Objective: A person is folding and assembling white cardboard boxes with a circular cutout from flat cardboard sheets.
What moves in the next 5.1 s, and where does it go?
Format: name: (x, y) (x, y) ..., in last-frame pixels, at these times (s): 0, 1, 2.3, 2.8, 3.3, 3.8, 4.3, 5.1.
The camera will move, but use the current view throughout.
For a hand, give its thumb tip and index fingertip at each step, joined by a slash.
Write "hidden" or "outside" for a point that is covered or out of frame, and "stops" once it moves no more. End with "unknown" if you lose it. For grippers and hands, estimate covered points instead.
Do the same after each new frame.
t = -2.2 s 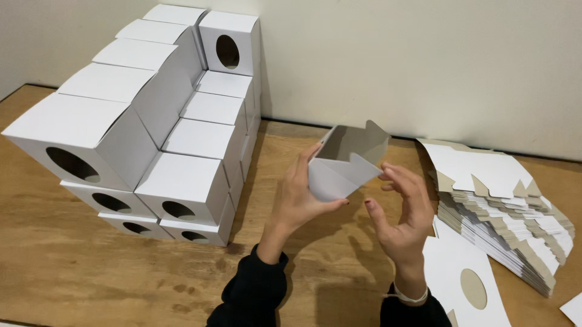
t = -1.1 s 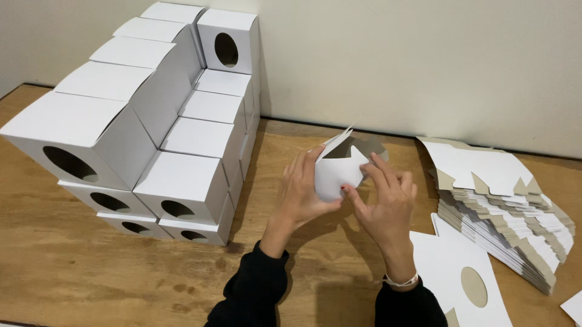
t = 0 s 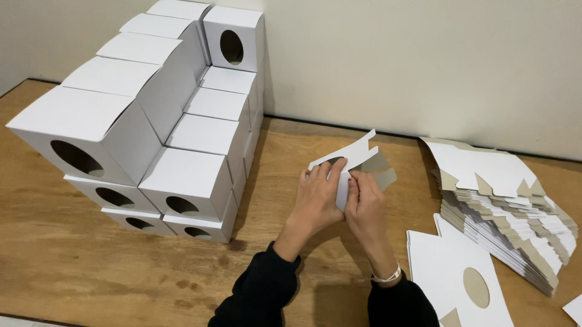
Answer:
white cardboard box with oval cutout: (350, 171) (351, 165) (338, 180) (319, 205) (324, 211) (325, 210) (325, 214) (327, 206)
left hand: (339, 210)/(344, 160) (344, 209)/(343, 155) (337, 196)/(332, 161) (297, 172)/(321, 171) (318, 180)/(333, 182) (317, 180)/(333, 182) (317, 179)/(333, 182) (316, 179)/(330, 176)
right hand: (351, 177)/(347, 178) (355, 194)/(353, 189) (400, 180)/(398, 169) (347, 208)/(348, 174) (337, 217)/(337, 187) (348, 190)/(348, 204) (347, 190)/(342, 181) (349, 203)/(354, 215)

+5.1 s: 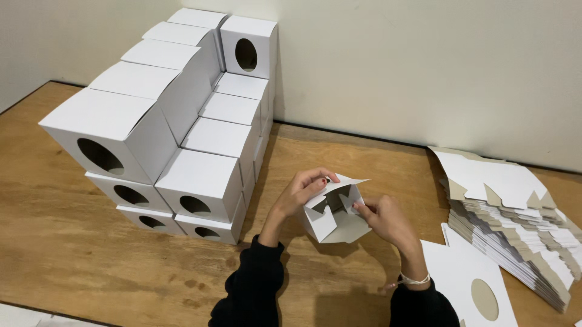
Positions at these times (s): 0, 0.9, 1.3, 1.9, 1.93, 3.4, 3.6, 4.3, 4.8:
white cardboard box with oval cutout: (336, 211) (339, 224) (338, 226) (338, 216) (338, 216) (344, 218) (345, 224) (343, 180) (351, 177)
left hand: (326, 183)/(340, 181) (332, 210)/(343, 190) (330, 238)/(339, 204) (338, 208)/(341, 191) (338, 207)/(341, 191) (335, 184)/(344, 195) (341, 204)/(347, 201) (338, 185)/(325, 179) (345, 193)/(336, 186)
right hand: (357, 209)/(362, 220) (361, 201)/(353, 193) (370, 220)/(352, 210) (346, 210)/(351, 193) (346, 210)/(351, 194) (368, 194)/(356, 192) (357, 205)/(351, 197) (359, 200)/(361, 174) (356, 193)/(388, 174)

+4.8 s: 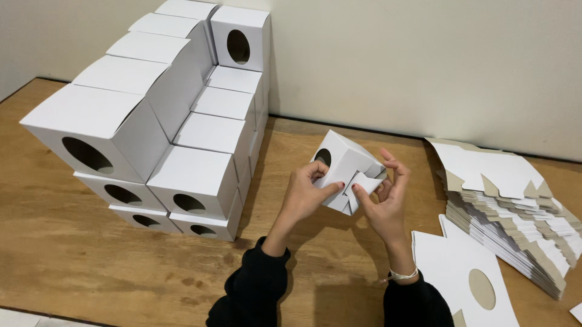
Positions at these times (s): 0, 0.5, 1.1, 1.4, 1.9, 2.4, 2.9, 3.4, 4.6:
left hand: (342, 188)/(332, 181) (341, 188)/(332, 178) (337, 178)/(330, 172) (339, 181)/(334, 176) (345, 186)/(329, 183) (345, 181)/(327, 184) (340, 178)/(324, 180) (343, 177)/(326, 180) (350, 198)/(333, 190)
right hand: (353, 187)/(385, 168) (350, 191)/(383, 160) (364, 196)/(393, 150) (356, 194)/(388, 150) (369, 181)/(380, 155) (351, 195)/(379, 151) (341, 203)/(374, 152) (342, 203)/(377, 150) (372, 179)/(379, 154)

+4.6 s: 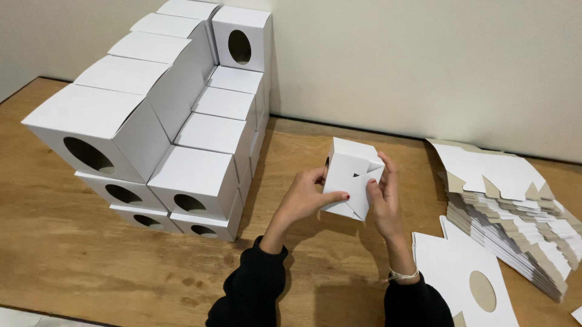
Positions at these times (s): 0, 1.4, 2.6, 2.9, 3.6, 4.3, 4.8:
white cardboard box with oval cutout: (352, 178) (349, 175) (346, 172) (341, 167) (330, 174) (339, 172) (350, 175)
left hand: (351, 198)/(334, 190) (338, 182)/(325, 183) (331, 186)/(328, 167) (311, 176)/(316, 163) (313, 162)/(310, 172) (334, 173)/(328, 177) (347, 187)/(339, 186)
right hand: (373, 180)/(379, 155) (350, 202)/(378, 167) (340, 203)/(370, 164) (340, 216)/(367, 168) (332, 221)/(351, 171) (348, 195)/(368, 158) (353, 185)/(381, 164)

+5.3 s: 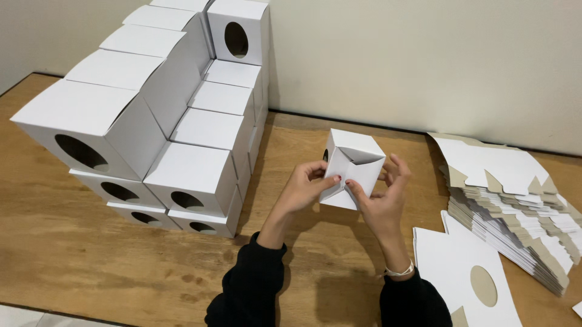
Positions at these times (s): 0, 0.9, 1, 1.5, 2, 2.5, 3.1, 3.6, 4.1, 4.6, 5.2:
white cardboard box with oval cutout: (352, 168) (351, 174) (351, 173) (351, 176) (351, 165) (341, 160) (322, 168) (272, 76) (239, 45) (235, 49) (227, 46)
left hand: (342, 183)/(339, 176) (342, 185)/(338, 175) (342, 187)/(337, 175) (344, 198)/(341, 184) (318, 156)/(310, 146) (322, 165)/(311, 136) (301, 196)/(303, 143) (233, 99)/(231, 39) (205, 57)/(208, 13) (207, 62)/(206, 21) (260, 57)/(265, 4)
right hand: (348, 181)/(395, 157) (342, 194)/(380, 151) (342, 195)/(380, 151) (352, 194)/(378, 152) (355, 185)/(386, 149) (361, 197)/(375, 140) (343, 197)/(347, 136) (289, 103)/(307, 51) (243, 58)/(262, 18) (239, 61)/(256, 27) (273, 78)/(285, 46)

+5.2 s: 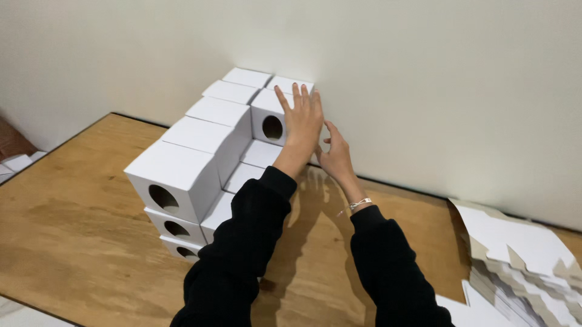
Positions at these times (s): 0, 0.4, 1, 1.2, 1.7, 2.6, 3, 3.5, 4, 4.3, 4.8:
white cardboard box blank with oval cutout: (473, 314) (473, 314) outside outside outside (392, 254) (393, 240) (400, 242) (396, 243) (397, 247) (406, 246)
left hand: (307, 130)/(317, 94) (445, 288)/(440, 265) outside/(439, 315) outside outside/(460, 315) (355, 277)/(365, 223) (373, 241)/(353, 222) (342, 220)/(345, 237) (341, 214)/(341, 235) (344, 218)/(341, 239) (380, 277)/(374, 220)
right hand: (315, 145)/(327, 121) (457, 270)/(468, 261) outside outside (480, 321)/outside (382, 289)/(384, 262) (407, 243)/(408, 236) (430, 244)/(435, 227) (445, 238)/(430, 250) (453, 241)/(433, 254) (477, 244)/(476, 240)

